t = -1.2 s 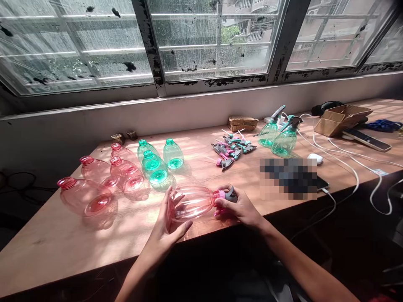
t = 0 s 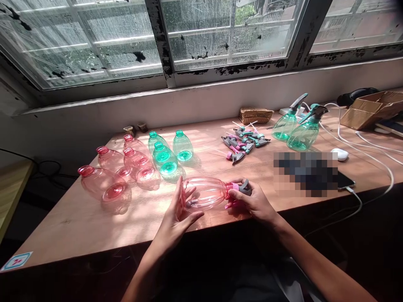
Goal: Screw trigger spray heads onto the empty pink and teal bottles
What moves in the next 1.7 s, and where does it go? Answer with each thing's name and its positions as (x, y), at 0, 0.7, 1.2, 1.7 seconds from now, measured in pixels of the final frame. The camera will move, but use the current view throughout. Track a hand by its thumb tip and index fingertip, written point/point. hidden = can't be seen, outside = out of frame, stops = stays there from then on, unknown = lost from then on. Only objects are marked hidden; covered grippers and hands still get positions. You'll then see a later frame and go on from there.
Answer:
pink and grey trigger spray head: (241, 190) (241, 191) (242, 190) (247, 198)
left hand: (200, 211)/(178, 178) (201, 214)/(178, 179) (201, 215)/(180, 179) (169, 204)/(183, 185)
right hand: (229, 192)/(230, 186) (229, 195)/(231, 187) (230, 191)/(232, 185) (231, 205)/(232, 195)

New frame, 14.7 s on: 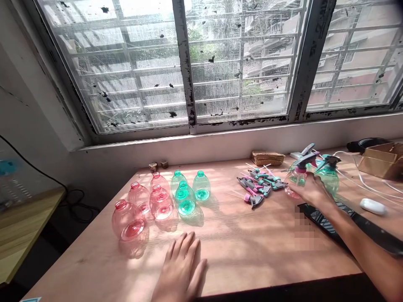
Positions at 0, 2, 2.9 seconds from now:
translucent teal bottle: (184, 200) (198, 237) (208, 245)
teal and grey trigger spray head: hidden (266, 195) (295, 216)
left hand: (200, 261)/(200, 240) (201, 248)/(184, 220) (205, 260)/(201, 233)
right hand: (287, 181)/(302, 174) (275, 196)/(264, 192) (290, 222)/(280, 220)

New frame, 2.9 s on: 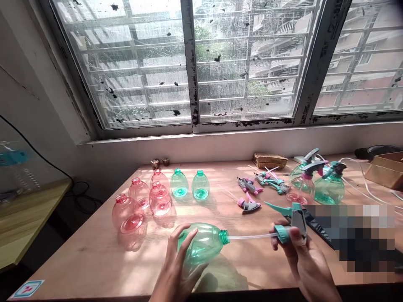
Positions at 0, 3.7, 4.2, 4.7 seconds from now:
translucent teal bottle: (203, 243) (206, 246) (220, 237) (215, 232)
teal and grey trigger spray head: (292, 221) (252, 239) (264, 231) (264, 233)
right hand: (286, 227)/(275, 224) (233, 244)/(231, 239) (249, 235)/(245, 231) (245, 236)/(243, 231)

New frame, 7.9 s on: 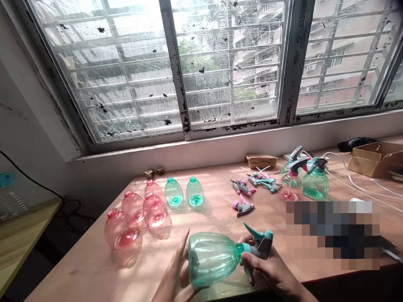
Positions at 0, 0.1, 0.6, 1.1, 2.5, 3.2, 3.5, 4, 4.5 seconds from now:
translucent teal bottle: (213, 258) (213, 257) (214, 258) (217, 255) (217, 250) stops
left hand: (201, 276)/(188, 231) (203, 281)/(192, 232) (205, 281)/(193, 233) (200, 278)/(193, 236) (202, 277)/(191, 231) (202, 278)/(194, 234) (201, 273)/(196, 237) (201, 269)/(197, 239) (201, 267)/(201, 257)

